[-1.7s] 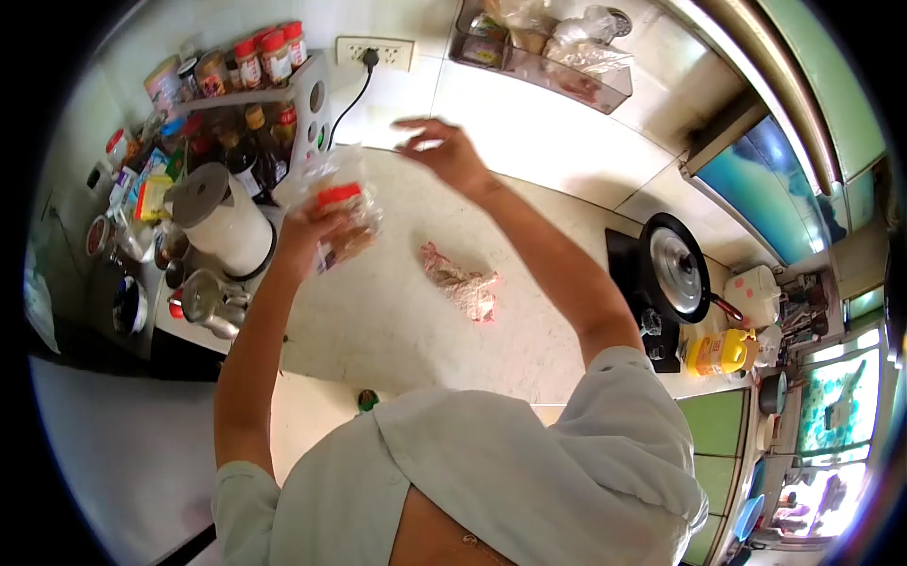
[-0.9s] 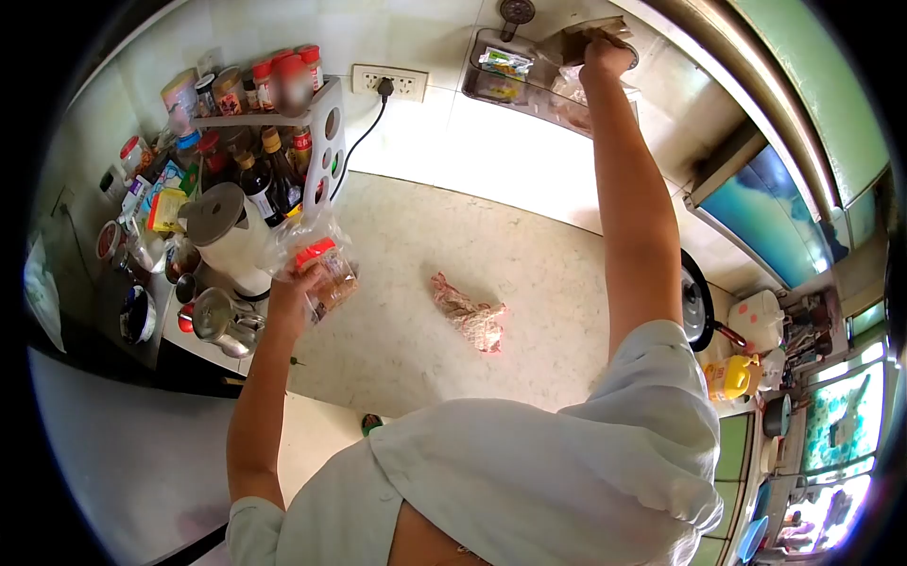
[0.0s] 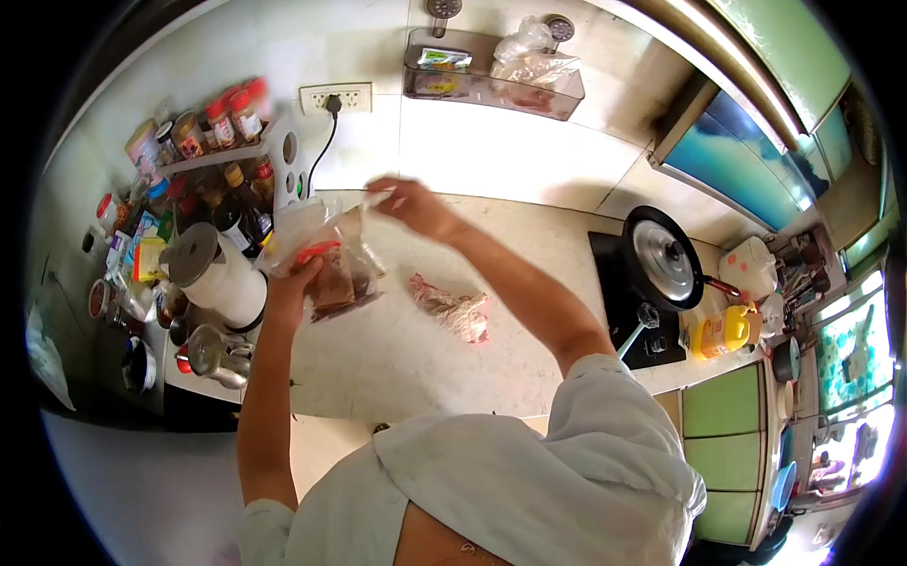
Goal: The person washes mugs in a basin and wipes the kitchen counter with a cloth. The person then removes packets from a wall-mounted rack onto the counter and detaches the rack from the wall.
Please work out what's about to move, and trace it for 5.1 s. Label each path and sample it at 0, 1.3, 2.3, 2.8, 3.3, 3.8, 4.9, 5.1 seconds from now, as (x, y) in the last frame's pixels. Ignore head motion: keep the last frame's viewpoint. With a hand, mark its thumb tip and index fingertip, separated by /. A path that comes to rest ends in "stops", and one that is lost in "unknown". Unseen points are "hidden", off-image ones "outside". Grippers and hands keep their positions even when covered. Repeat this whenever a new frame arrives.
clear plastic bag with red strip: (315, 263) (282, 304) (282, 299) (286, 307) stops
clear packet of brown spice: (353, 266) (301, 316) hidden hidden hidden hidden hidden hidden
crumpled whitish plastic bag: (533, 57) (350, 293) (327, 313) stops
shiny green and yellow packet: (442, 69) (442, 69) (444, 70) (474, 29) (393, 301) (376, 334) stops
flat purple packet: hidden hidden hidden (429, 81) (429, 81) (429, 81) (431, 82) (434, 63)
left hand: (320, 257)/(319, 248) (285, 302)/(278, 301) (294, 317)/(252, 309) (306, 340)/(266, 341) (330, 377)/(326, 367) (321, 383)/(317, 371) (325, 386)/(321, 376) (327, 384)/(324, 374)
right hand: (377, 208)/(366, 194) (354, 271)/(362, 262) (450, 60)/(470, 61) (490, 19)/(498, 22) (386, 296)/(391, 295) (441, 51)/(449, 44) (431, 72)/(451, 68) (437, 56)/(447, 55)

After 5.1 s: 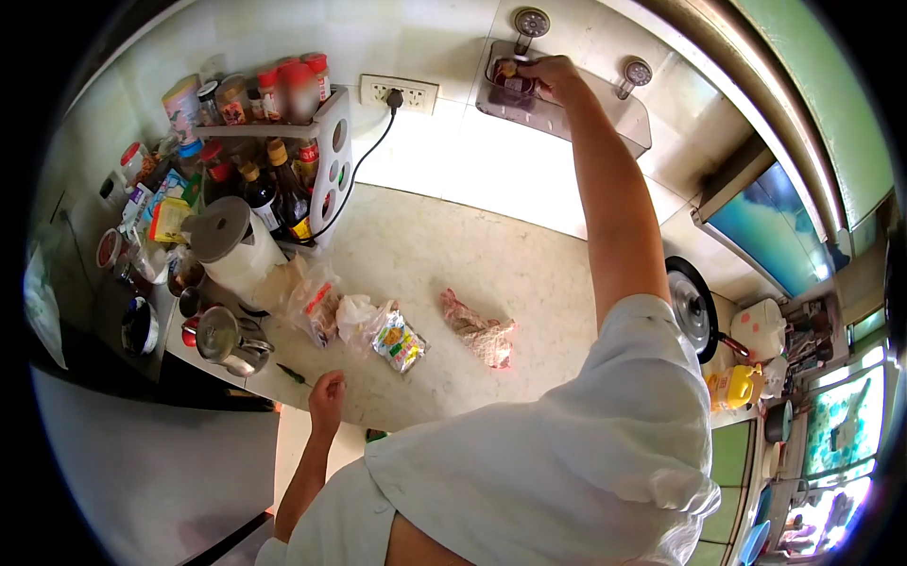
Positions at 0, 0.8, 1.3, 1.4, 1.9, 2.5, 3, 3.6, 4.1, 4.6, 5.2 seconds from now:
flat purple packet: (512, 79) (389, 245) (366, 277) (372, 279) (373, 277) (426, 238) (399, 264) (398, 266) (437, 260) (414, 254) (402, 266)
silver foil packet: (510, 79) (510, 79) (510, 79) (512, 81) (530, 68) (423, 262) (396, 287) (394, 290) (433, 285) (422, 282) (411, 288)
beige patterned packet: hidden hidden hidden hidden hidden (591, 130) (591, 130) (567, 101) (507, 209) (415, 285) (408, 294)
left hand: (341, 385)/(339, 375) (389, 261)/(385, 250) (370, 291)/(360, 278) (377, 294)/(371, 281) (376, 290)/(367, 275) (411, 260)/(412, 248) (391, 286)/(387, 272) (387, 290)/(386, 278) (426, 278)/(425, 263) (411, 284)/(407, 266) (403, 282)/(408, 266)
right hand: (513, 72)/(524, 73) (512, 75)/(504, 73) (520, 101)/(531, 90) (531, 92)/(546, 83) (539, 67)/(549, 71) (551, 107)/(542, 100) (592, 129)/(604, 122) (580, 91)/(584, 92) (539, 196)/(530, 184) (609, 97)/(614, 90) (594, 143)/(609, 139)

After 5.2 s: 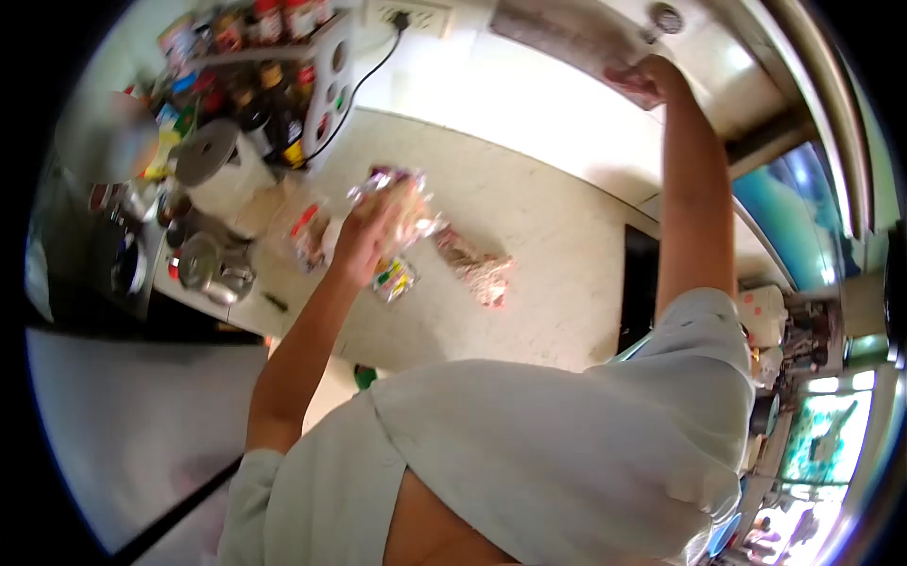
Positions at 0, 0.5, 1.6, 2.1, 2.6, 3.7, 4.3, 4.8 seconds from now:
flat purple packet: (390, 183) (357, 281) stops
silver foil packet: (397, 207) (349, 290) hidden hidden hidden hidden hidden hidden
beige patterned packet: (395, 215) (355, 308) (357, 301) stops
small orange packet: (624, 78) (647, 25) (427, 275) stops
left hand: (391, 202)/(399, 186) (356, 299)/(355, 296) (351, 149)/(348, 130) outside outside outside outside outside
right hand: (616, 83)/(632, 81) (661, 31)/(663, 30) (659, 75)/(645, 84) (657, 79)/(645, 84) (665, 31)/(693, 39) (650, 27)/(677, 35) (655, 26)/(677, 33) (653, 43)/(662, 56)

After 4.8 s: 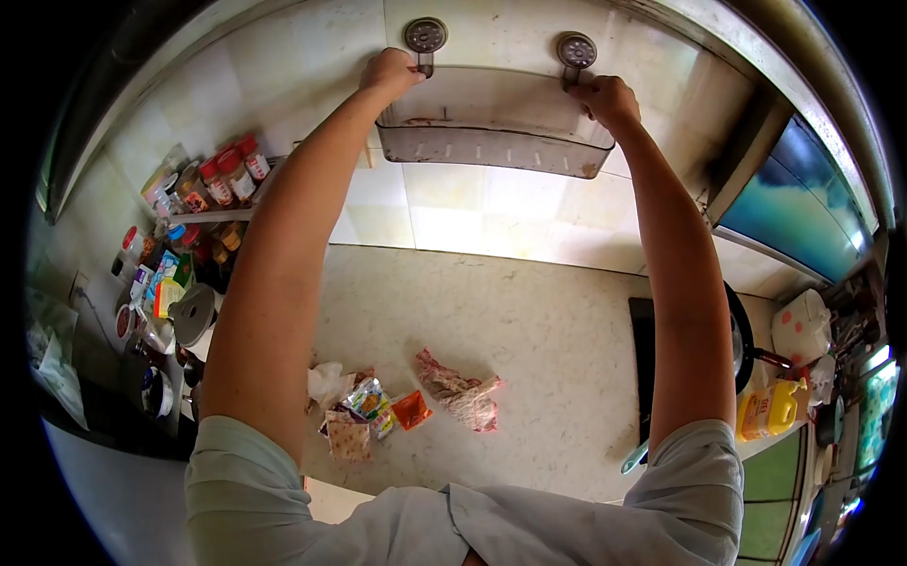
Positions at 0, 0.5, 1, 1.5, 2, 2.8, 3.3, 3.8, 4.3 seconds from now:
translucent gray plastic rack: (496, 122) (495, 120) (494, 119) (494, 122) (495, 120) (495, 121) (484, 280) (311, 317) (382, 375)
pink and white cloth: (461, 392) (461, 392) (461, 392) (461, 392) (461, 392) (461, 392) (461, 392) (452, 391) (489, 412)
left hand: (422, 79)/(414, 74) (425, 73)/(420, 77) (420, 70)/(417, 72) (410, 78)/(402, 84) (409, 75)/(400, 83) (410, 75)/(403, 84) (384, 297)/(416, 279) (238, 374)/(266, 339) (287, 424)/(319, 394)
right hand: (572, 89)/(590, 99) (579, 91)/(580, 97) (585, 89)/(586, 94) (588, 127)/(591, 131) (593, 120)/(593, 123) (598, 119)/(595, 125) (567, 227)/(562, 231) (450, 410)/(440, 382) (482, 433)/(479, 416)

